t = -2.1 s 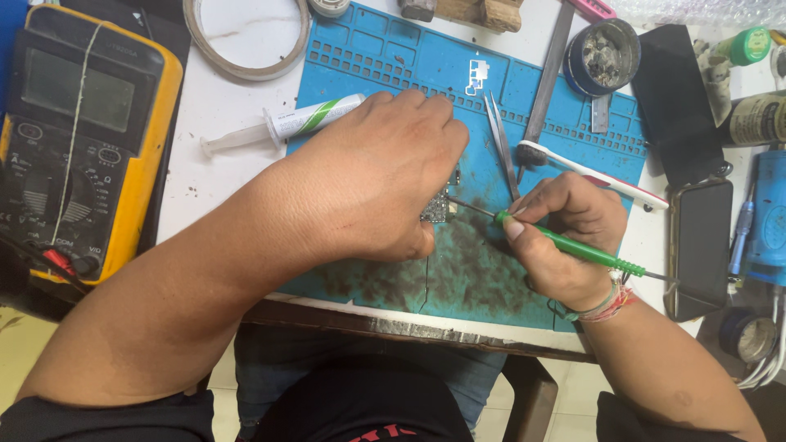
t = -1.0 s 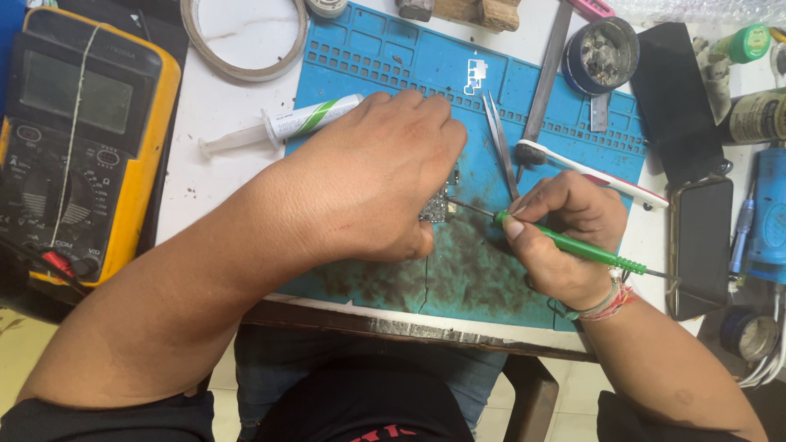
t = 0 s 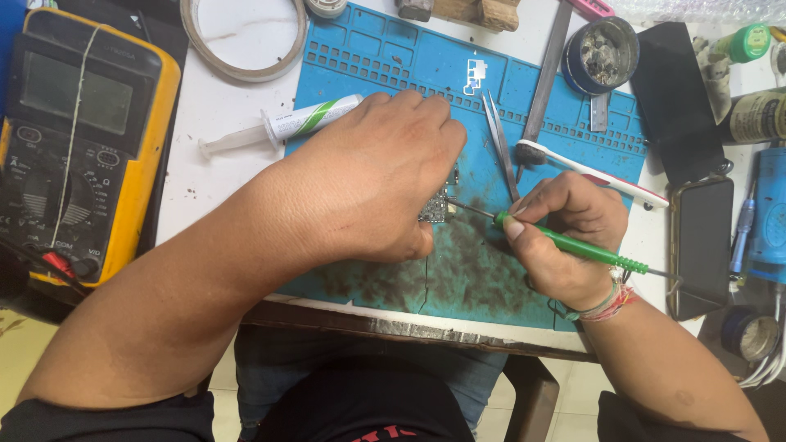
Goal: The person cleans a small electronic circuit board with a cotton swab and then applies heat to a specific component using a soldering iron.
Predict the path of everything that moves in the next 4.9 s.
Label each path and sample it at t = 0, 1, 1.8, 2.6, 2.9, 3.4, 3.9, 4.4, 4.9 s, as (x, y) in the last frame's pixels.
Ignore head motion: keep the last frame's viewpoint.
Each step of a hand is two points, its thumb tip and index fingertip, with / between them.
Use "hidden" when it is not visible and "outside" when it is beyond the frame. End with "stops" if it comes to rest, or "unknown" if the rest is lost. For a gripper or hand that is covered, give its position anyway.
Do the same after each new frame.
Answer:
green soldering iron: (555, 238) (578, 198) (556, 240) (556, 239) (551, 250) (547, 255) stops
right hand: (514, 219)/(528, 221) (548, 179)/(558, 173) (516, 225)/(527, 224) (518, 222)/(527, 220) (513, 229)/(522, 227) (511, 233)/(523, 231) stops

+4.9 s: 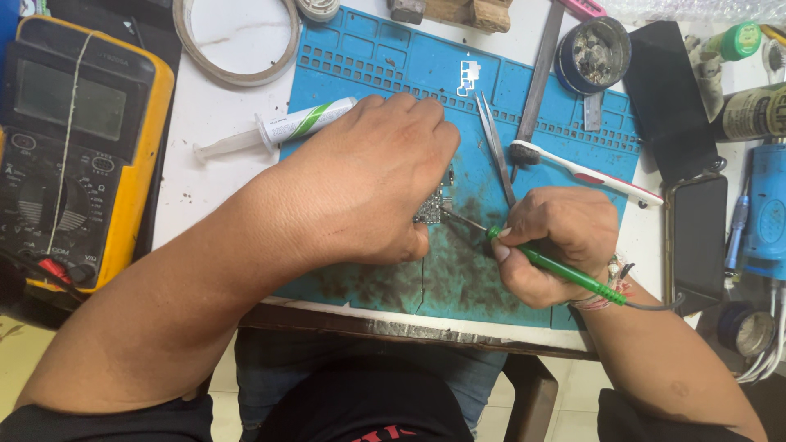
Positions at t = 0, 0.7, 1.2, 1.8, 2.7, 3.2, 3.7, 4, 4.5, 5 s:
green soldering iron: (540, 259) (545, 262) (544, 260) (548, 266) (547, 269) (548, 266) (546, 270) (552, 268) (574, 257) (556, 252)
left hand: (411, 241)/(417, 159) (413, 241)/(422, 156) (413, 240)/(421, 156) (413, 240)/(419, 158) (413, 241)/(420, 159) (413, 240)/(419, 159) (413, 240)/(419, 160) (413, 238)/(419, 162) (408, 240)/(426, 174) (409, 234)/(416, 177)
right hand: (508, 238)/(515, 236) (512, 242)/(519, 240) (511, 242)/(519, 241) (515, 245)/(520, 244) (515, 250)/(520, 250) (516, 250)/(521, 248) (514, 251)/(520, 249) (523, 250)/(527, 248) (537, 236)/(547, 235) (518, 232)/(528, 229)

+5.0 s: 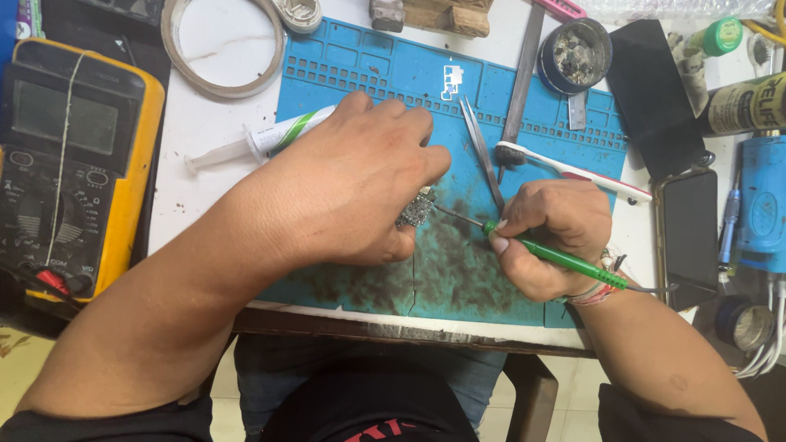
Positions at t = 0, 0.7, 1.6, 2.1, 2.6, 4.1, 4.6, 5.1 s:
left hand: (398, 237)/(404, 181) (401, 239)/(409, 181) (403, 242)/(415, 179) stops

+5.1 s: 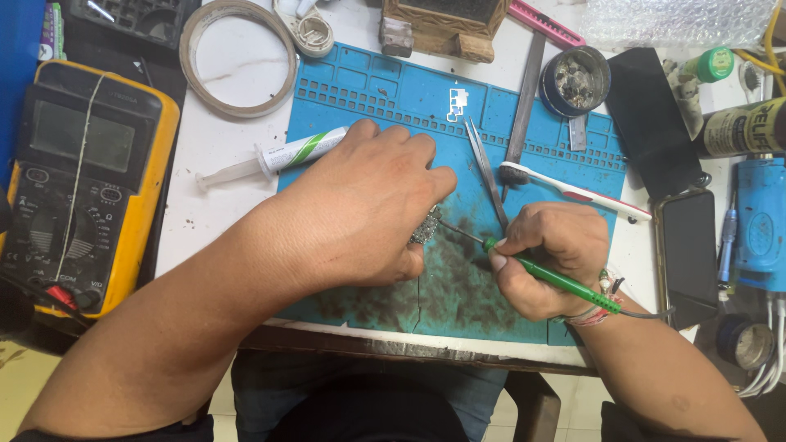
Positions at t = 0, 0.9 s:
green soldering iron: (539, 271) (660, 251)
right hand: (505, 251)/(513, 249) (618, 209)/(624, 209)

